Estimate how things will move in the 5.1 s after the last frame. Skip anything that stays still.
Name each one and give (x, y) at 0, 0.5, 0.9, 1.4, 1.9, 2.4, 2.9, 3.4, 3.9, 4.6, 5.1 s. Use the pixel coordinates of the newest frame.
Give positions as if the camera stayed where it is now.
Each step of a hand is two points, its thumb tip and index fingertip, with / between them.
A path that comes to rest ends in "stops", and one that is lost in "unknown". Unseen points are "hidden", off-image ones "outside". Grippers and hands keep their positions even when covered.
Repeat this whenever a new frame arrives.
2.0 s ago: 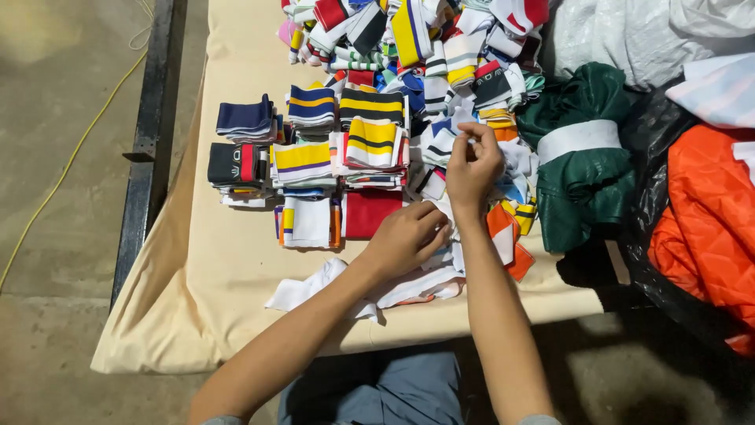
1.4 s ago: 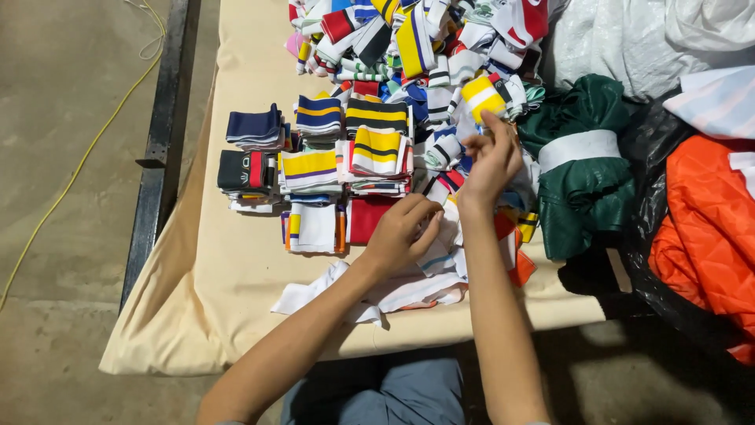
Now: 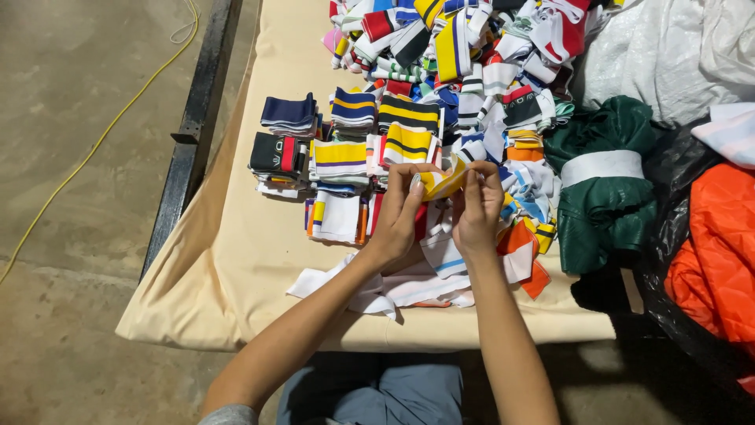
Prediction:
yellow fabric band with white stripe: (442, 183) (446, 180) (449, 188) (427, 229) (389, 285) (405, 255) (382, 267) (405, 256) (404, 258) (400, 265) (406, 260)
left hand: (418, 184)/(425, 177) (428, 183)/(447, 163) (432, 189)/(452, 173) (402, 194)/(423, 172) (348, 219)/(375, 222) (397, 251)/(400, 230) (361, 239)/(389, 225) (401, 279)/(407, 236) (380, 252)/(394, 239) (384, 255)/(386, 274) (396, 271)/(395, 252)
right hand: (474, 175)/(469, 170) (465, 178)/(478, 166) (460, 180)/(480, 157) (455, 234)/(463, 229) (389, 271)/(392, 266) (400, 252)/(406, 248) (378, 270)/(382, 263) (396, 254)/(395, 261) (394, 259)/(392, 246) (387, 267)/(387, 255) (408, 250)/(401, 253)

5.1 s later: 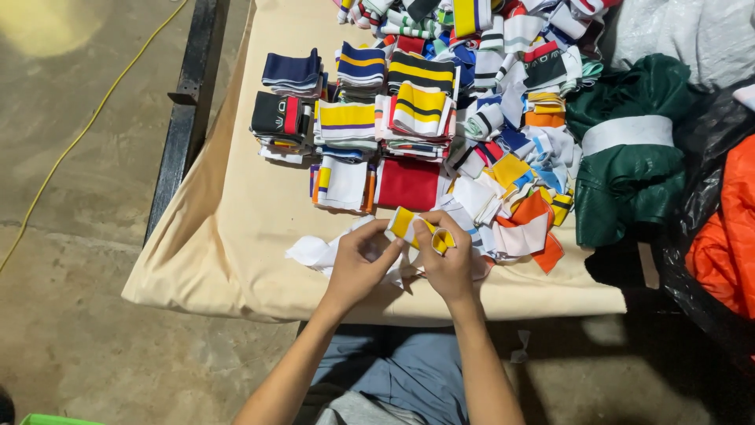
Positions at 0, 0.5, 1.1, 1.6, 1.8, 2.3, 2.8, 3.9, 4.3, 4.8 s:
yellow fabric band with white stripe: (416, 231) (408, 215) (411, 212) (399, 225) (408, 222) (394, 241) (394, 231) (408, 240) (398, 236) (401, 237)
left hand: (404, 242)/(404, 224) (390, 249)/(375, 253) (384, 224)/(386, 213) (398, 239)/(387, 208) (409, 262)/(402, 229) (384, 233)/(364, 199) (395, 242)/(360, 187) (379, 218)/(397, 198) (372, 211)/(395, 194) (394, 222)/(404, 195)
right hand: (418, 221)/(411, 225) (409, 220)/(414, 225) (407, 244)/(411, 248) (415, 222)/(405, 254) (411, 226)/(409, 239) (396, 257)/(405, 269) (395, 242)/(405, 249) (421, 219)/(420, 219) (407, 217)/(405, 218) (401, 220)/(405, 221)

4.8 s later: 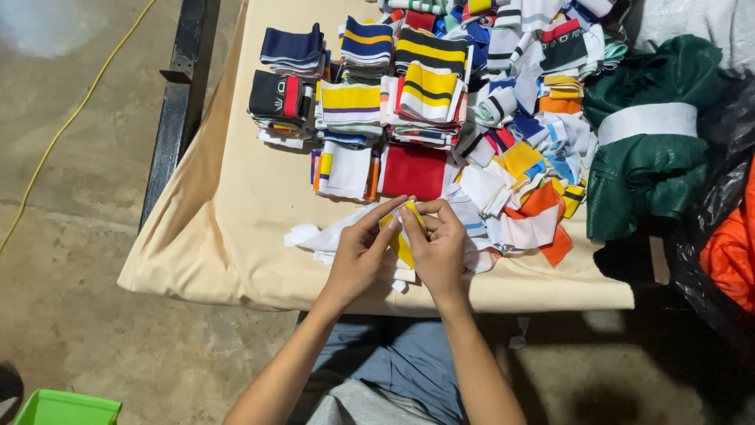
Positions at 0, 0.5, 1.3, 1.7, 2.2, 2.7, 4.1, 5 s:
yellow fabric band with white stripe: (405, 230) (397, 218) (383, 208) (382, 213) (380, 202) (397, 216) (406, 230) (388, 219)
left hand: (398, 215)/(408, 187) (367, 198)/(379, 175) (251, 160)/(255, 138) (229, 162)/(236, 143) (234, 172)/(237, 154) (377, 215)/(382, 186) (385, 209)/(403, 191) (359, 195)/(374, 182)
right hand: (405, 212)/(409, 213) (386, 227)/(400, 214) (498, 232)/(515, 261) (509, 228)/(493, 252) (504, 226)/(511, 220) (430, 225)/(432, 232) (397, 251)/(398, 222) (397, 241)/(412, 211)

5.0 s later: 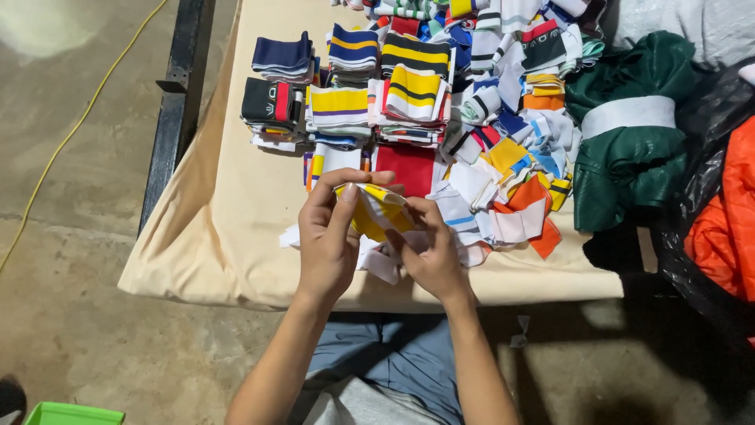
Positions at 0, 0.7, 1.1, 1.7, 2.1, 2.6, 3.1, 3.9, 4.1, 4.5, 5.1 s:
yellow fabric band with white stripe: (377, 211) (362, 206) (355, 203) (413, 228) (407, 223) (413, 227) (411, 217) (416, 215) (414, 218) (410, 218) (402, 217)
left hand: (346, 187)/(361, 175) (321, 171)/(334, 158) (298, 179)/(293, 159) (408, 232)/(414, 207) (397, 241)/(376, 188) (409, 229)/(399, 191) (390, 213)/(382, 199) (412, 239)/(418, 212) (391, 224)/(400, 194) (405, 230)/(402, 216) (398, 232)/(396, 211)
right hand: (388, 234)/(401, 204) (384, 239)/(394, 228) (394, 233)/(410, 193) (411, 226)/(428, 197) (410, 226)/(425, 200) (439, 232)/(452, 213) (432, 222)/(450, 202) (419, 220)/(437, 197) (423, 222)/(440, 200) (417, 218)/(433, 193) (407, 222)/(403, 202)

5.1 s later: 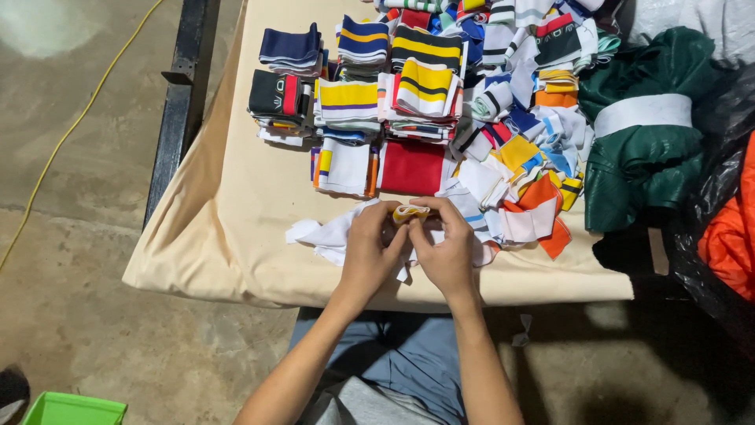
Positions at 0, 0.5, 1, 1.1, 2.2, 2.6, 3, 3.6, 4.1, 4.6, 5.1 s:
yellow fabric band with white stripe: (410, 214) (401, 209) (403, 213) (396, 213) (271, 86) (271, 83) (270, 80) (267, 84) (272, 85) (276, 84) (278, 83)
left hand: (406, 229)/(404, 208) (400, 219)/(396, 200) (392, 221)/(401, 190) (389, 220)/(380, 187) (257, 97)/(250, 78) (257, 106)/(254, 90) (262, 98)/(236, 72) (254, 105)/(242, 95) (261, 114)/(258, 89) (266, 117)/(268, 99) (291, 122)/(296, 107)
right hand: (415, 219)/(412, 199) (412, 219)/(418, 199) (410, 217)/(401, 200) (401, 213)/(399, 202) (273, 106)/(276, 92) (277, 102)/(280, 99) (282, 79)/(279, 75) (276, 105)/(275, 98) (274, 110)/(268, 90) (282, 124)/(271, 97) (434, 160)/(429, 159)

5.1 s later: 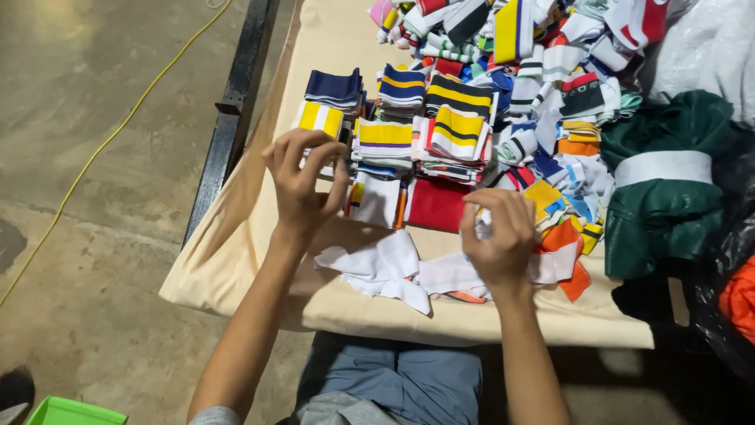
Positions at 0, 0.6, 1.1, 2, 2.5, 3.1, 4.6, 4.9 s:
royal blue fabric piece: (547, 165) (547, 165) (547, 165) (551, 163) (520, 187) hidden (529, 180) (529, 180)
pale blue fabric piece: hidden hidden hidden hidden hidden (526, 217) (509, 241) (516, 228)
left hand: (336, 160)/(344, 148) (515, 226)/(526, 208) (520, 223)/(530, 211) (521, 204)/(526, 204) (520, 204)/(522, 162) (527, 211)/(534, 199) (532, 222)/(549, 227) (531, 222)/(529, 210)
right hand: (468, 204)/(463, 203) (526, 223)/(523, 205) (532, 213)/(554, 201) (547, 192)/(553, 177) (537, 208)/(537, 200) (517, 208)/(524, 204) (558, 212)/(542, 190) (568, 218)/(540, 188)

